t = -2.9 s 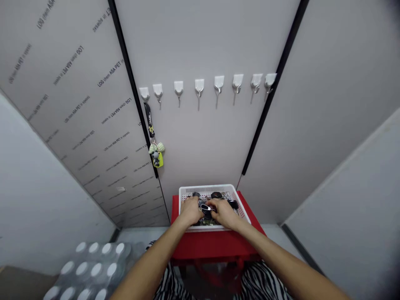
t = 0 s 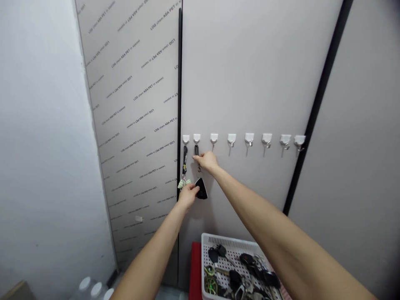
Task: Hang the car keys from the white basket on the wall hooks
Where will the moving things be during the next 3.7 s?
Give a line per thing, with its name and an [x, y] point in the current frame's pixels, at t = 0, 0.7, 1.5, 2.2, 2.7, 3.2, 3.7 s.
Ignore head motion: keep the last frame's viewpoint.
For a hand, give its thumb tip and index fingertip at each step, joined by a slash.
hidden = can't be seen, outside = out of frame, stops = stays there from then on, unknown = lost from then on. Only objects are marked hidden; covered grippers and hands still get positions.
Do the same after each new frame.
black key bunch with metal clip: [236, 282] [236, 282] [241, 285] [237, 274] [228, 212] [215, 162] [214, 166]
right hand: [193, 157]/[198, 163] [235, 247]/[230, 243] [250, 293]/[243, 287] [242, 273]/[239, 271] [228, 204]/[221, 206] [215, 153]/[210, 156] [223, 168]/[219, 165]

